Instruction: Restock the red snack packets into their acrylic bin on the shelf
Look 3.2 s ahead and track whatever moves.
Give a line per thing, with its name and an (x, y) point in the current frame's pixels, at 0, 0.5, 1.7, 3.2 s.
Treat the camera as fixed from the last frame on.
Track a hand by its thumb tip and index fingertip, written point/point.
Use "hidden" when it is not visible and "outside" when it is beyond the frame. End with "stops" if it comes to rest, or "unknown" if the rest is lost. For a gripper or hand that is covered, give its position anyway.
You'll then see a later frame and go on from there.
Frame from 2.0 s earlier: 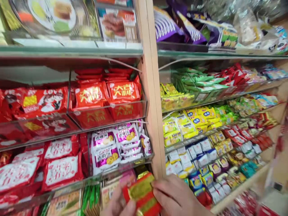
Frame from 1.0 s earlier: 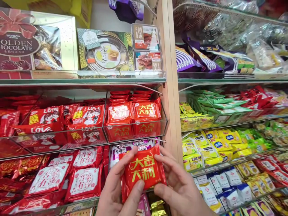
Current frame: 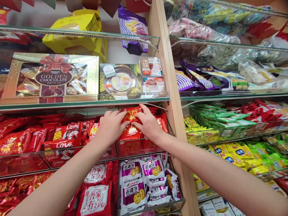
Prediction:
left hand: (128, 122)/(126, 113) (130, 130)/(126, 113) (127, 132)/(124, 110) (142, 146)/(137, 125)
right hand: (134, 122)/(134, 120) (133, 117)/(133, 118) (136, 117)/(137, 117) (147, 136)/(142, 131)

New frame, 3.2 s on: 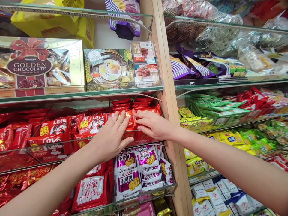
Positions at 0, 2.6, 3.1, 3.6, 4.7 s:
red snack packet with gold characters: hidden hidden (170, 203) (160, 194) (121, 106)

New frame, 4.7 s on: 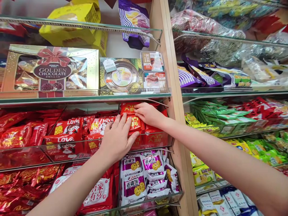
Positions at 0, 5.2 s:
right hand: (134, 113)/(134, 116) (192, 209)/(182, 202)

